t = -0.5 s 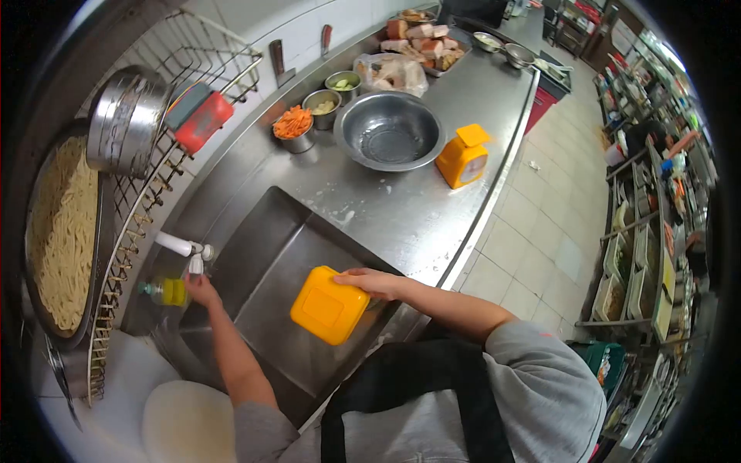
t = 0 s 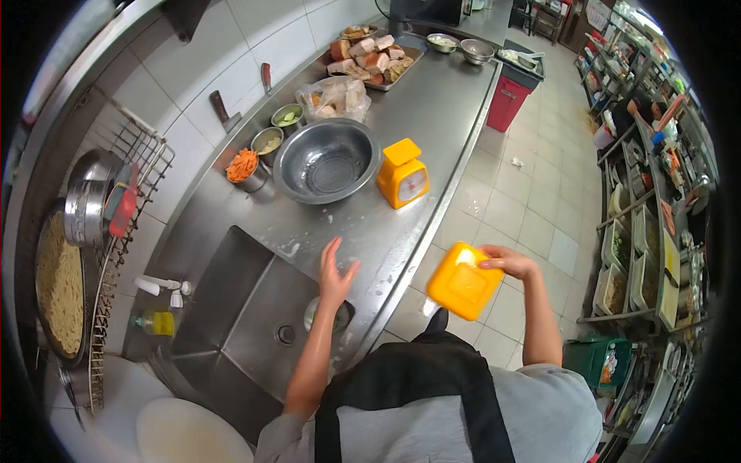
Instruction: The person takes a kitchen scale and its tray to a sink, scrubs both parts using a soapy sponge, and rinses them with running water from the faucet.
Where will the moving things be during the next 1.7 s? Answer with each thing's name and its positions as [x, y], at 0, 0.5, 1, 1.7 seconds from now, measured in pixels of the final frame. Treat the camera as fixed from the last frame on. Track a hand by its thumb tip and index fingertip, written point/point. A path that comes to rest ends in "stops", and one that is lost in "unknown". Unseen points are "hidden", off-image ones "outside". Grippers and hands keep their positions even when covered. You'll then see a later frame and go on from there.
yellow square scale tray: [464, 280] [506, 256] [527, 242] hidden
yellow kitchen scale: [403, 176] [403, 176] [436, 124] [546, 81]
left hand: [356, 263]/[339, 239] [417, 188]/[391, 161] [425, 117]/[431, 113] [544, 77]/[555, 84]
right hand: [480, 263]/[472, 257] [538, 350]/[533, 355] [531, 234]/[532, 238] [569, 246]/[565, 255]

